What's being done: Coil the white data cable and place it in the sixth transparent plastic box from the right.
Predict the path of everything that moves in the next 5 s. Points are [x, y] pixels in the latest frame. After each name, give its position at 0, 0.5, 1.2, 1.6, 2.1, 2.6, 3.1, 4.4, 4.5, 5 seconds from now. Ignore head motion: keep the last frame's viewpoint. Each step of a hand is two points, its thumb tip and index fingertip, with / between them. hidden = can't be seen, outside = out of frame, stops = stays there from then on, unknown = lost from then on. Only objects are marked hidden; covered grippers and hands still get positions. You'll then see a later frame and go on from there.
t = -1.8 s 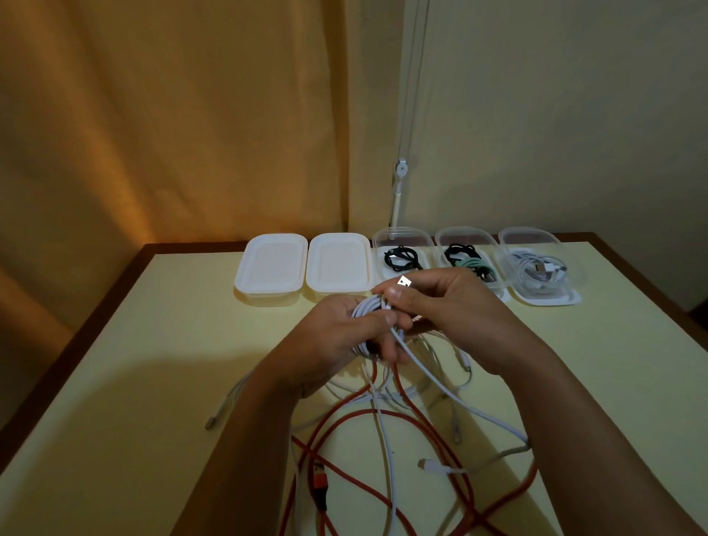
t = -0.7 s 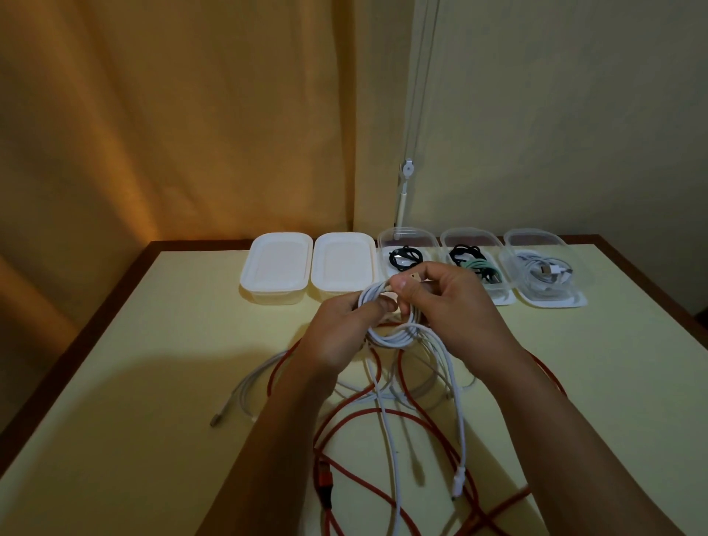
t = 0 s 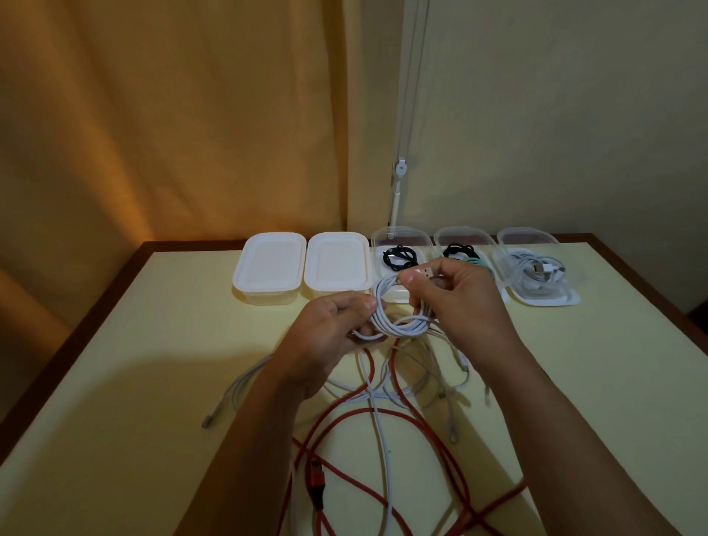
white USB cable: [400, 306] [397, 315] [392, 307] [397, 309] [394, 304] [399, 296] [392, 292] [388, 299] [389, 299] [386, 319]
left hand: [370, 299]/[386, 312] [372, 304]/[367, 315] [367, 293]/[359, 300] [376, 289]/[357, 304] [377, 292]/[347, 314] [374, 279]/[374, 300] [375, 286]/[360, 282] [378, 293]/[357, 311] [375, 294]/[351, 325] [376, 295]/[359, 316]
right hand: [406, 272]/[408, 286] [399, 292]/[402, 289] [406, 286]/[410, 291] [406, 280]/[393, 291] [400, 281]/[388, 278] [409, 274]/[403, 259] [405, 272]/[395, 261] [402, 284]/[397, 286] [404, 283]/[398, 285] [393, 285]/[386, 296]

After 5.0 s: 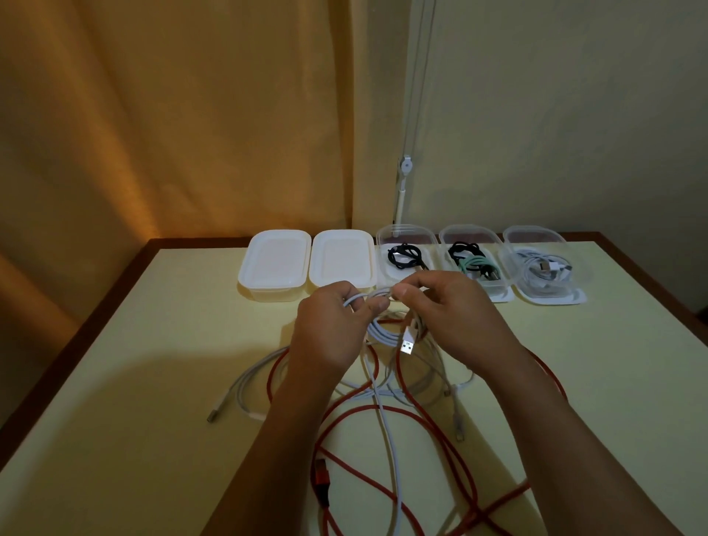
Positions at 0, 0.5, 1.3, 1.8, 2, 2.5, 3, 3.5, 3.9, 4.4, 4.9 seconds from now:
white USB cable: [392, 316] [402, 304] [372, 305] [381, 298] [395, 288] [401, 290] [400, 289] [401, 309] [399, 301] [381, 294] [373, 306]
left hand: [381, 291]/[364, 313] [368, 292]/[379, 313] [368, 294]/[361, 291] [376, 281]/[386, 299] [369, 278]/[392, 283] [383, 295]/[381, 306] [373, 288]/[369, 301] [363, 287]/[373, 305] [371, 298]/[384, 284] [374, 293]/[376, 289] [370, 297]/[370, 299]
right hand: [399, 282]/[391, 293] [414, 270]/[405, 278] [386, 276]/[375, 297] [403, 265]/[384, 286] [415, 258]/[398, 279] [419, 260]/[404, 286] [419, 267]/[405, 281] [409, 278]/[404, 299] [410, 277]/[405, 293] [404, 274]/[385, 293] [380, 273]/[381, 314]

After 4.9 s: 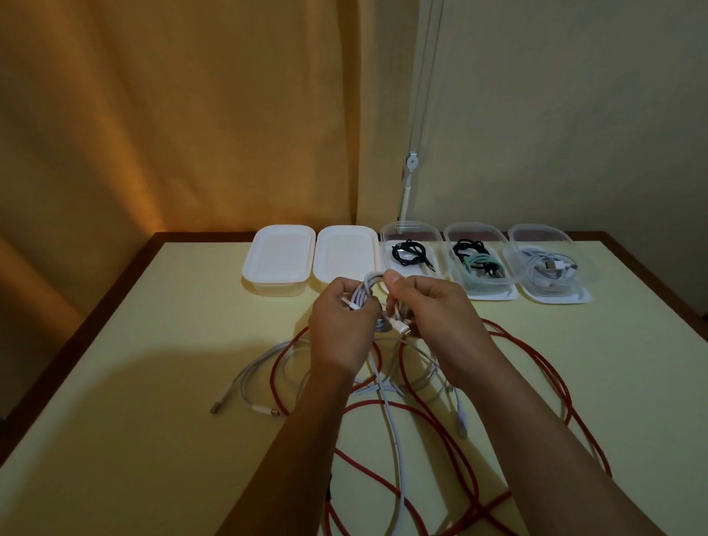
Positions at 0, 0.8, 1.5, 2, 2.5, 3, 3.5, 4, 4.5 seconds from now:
white USB cable: [377, 301] [383, 298] [405, 303] [350, 275] [353, 274] [390, 277] [403, 281] [414, 285] [387, 280]
left hand: [374, 292]/[374, 294] [378, 278]/[393, 286] [386, 304]/[396, 321] [342, 285]/[353, 280] [350, 292]/[370, 290] [382, 292]/[396, 282] [391, 297]/[390, 281] [412, 303]/[413, 306] [377, 288]/[390, 284]
right hand: [385, 268]/[384, 309] [398, 262]/[385, 296] [413, 271]/[414, 301] [398, 300]/[388, 284] [366, 325]/[353, 303] [408, 275]/[396, 295] [405, 285]/[402, 305] [422, 286]/[419, 309] [434, 277]/[421, 285]

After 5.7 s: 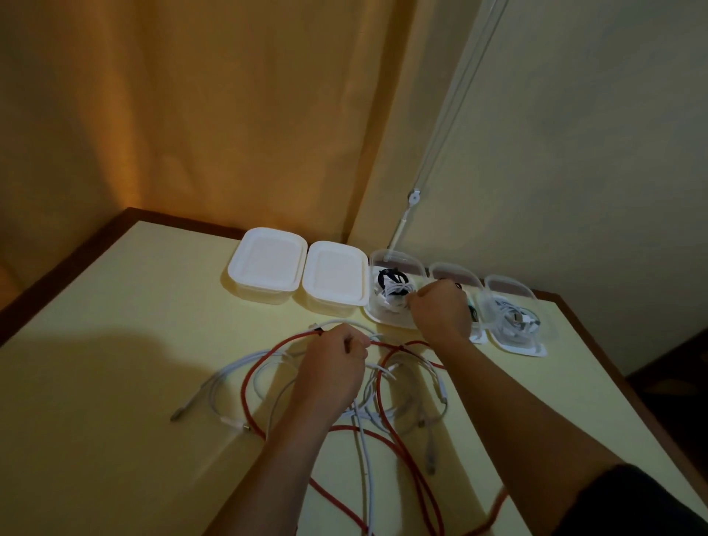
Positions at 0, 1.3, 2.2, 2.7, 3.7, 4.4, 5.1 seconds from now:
white USB cable: [395, 295] [405, 301] [455, 286] [446, 288] [423, 308] [423, 308] [465, 274]
clear plastic box: [396, 284] [396, 284] [459, 273] [450, 274] [430, 303] [432, 297] [484, 259]
white plastic lid: [393, 302] [393, 302] [406, 299] [396, 239] [452, 264] [415, 234] [428, 294]
left hand: [355, 333]/[373, 342] [363, 350]/[382, 356] [405, 318]/[405, 315] [380, 232]/[383, 237] [424, 285]/[430, 283] [391, 248]/[390, 244] [415, 306]/[417, 302]
right hand: [413, 297]/[417, 308] [416, 317]/[408, 308] [466, 298]/[469, 286] [455, 301]/[458, 289] [444, 317]/[433, 303] [429, 316]/[426, 307] [467, 285]/[472, 276]

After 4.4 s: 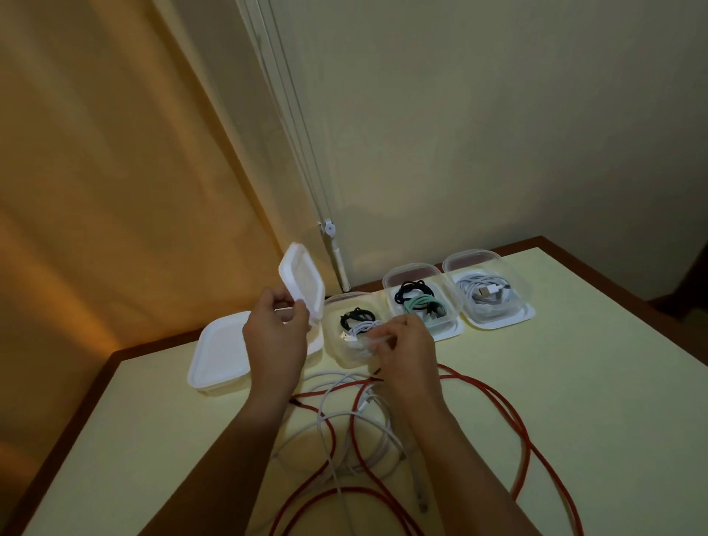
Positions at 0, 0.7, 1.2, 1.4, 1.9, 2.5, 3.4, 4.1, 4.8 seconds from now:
white USB cable: [364, 334] [376, 291] [365, 326] stops
clear plastic box: [357, 327] [370, 277] [357, 316] stops
white plastic lid: [302, 283] [355, 324] [356, 335] stops
empty clear plastic box: [310, 348] [310, 348] [310, 348] [310, 348] [310, 348] [290, 343] [305, 334] [358, 295] [341, 304]
white plastic lid: [309, 336] [309, 336] [309, 336] [309, 336] [290, 326] [286, 327] [283, 305] [286, 335] [303, 343]
left hand: [300, 300]/[297, 297] [364, 334]/[367, 328] [360, 358]/[372, 348] [329, 348]/[342, 347] [311, 351]/[309, 336] [310, 343]/[302, 336] [267, 322]/[270, 328] [306, 351]/[300, 338] [281, 346]/[287, 331]
right hand: [379, 339]/[371, 332] [391, 297]/[389, 287] [379, 330]/[374, 320] [380, 341]/[369, 333] [372, 336]/[362, 326] [330, 352]/[325, 343] [333, 320]/[315, 328] [396, 292]/[368, 293] [382, 298]/[354, 305]

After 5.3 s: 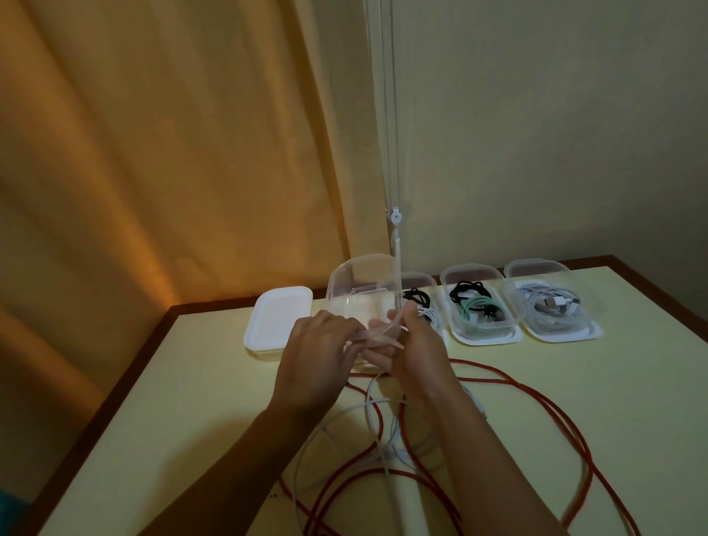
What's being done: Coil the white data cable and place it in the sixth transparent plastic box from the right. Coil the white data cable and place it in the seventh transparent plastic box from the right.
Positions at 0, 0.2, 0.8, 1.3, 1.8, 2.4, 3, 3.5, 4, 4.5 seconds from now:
empty clear plastic box: [364, 301] [344, 300] [342, 312] [337, 316] stops
white data cable: [378, 445] [378, 445] [378, 445] [378, 445] [378, 445] [351, 444] [344, 431] [323, 399] [309, 409] [367, 425]
left hand: [363, 335]/[365, 327] [344, 325]/[347, 318] [343, 337]/[351, 314] [322, 423]/[327, 403] [380, 423]/[368, 406] [344, 396]/[344, 370] [336, 377]/[347, 368] [289, 331]/[309, 318] [286, 336]/[307, 327] [376, 387]/[398, 408]
right hand: [408, 304]/[381, 315] [410, 311]/[392, 323] [412, 314]/[397, 313] [406, 389]/[396, 376] [419, 401]/[403, 402] [420, 353]/[402, 344] [429, 355]/[412, 339] [391, 403]/[370, 400] [411, 379]/[416, 348] [421, 329]/[392, 339]

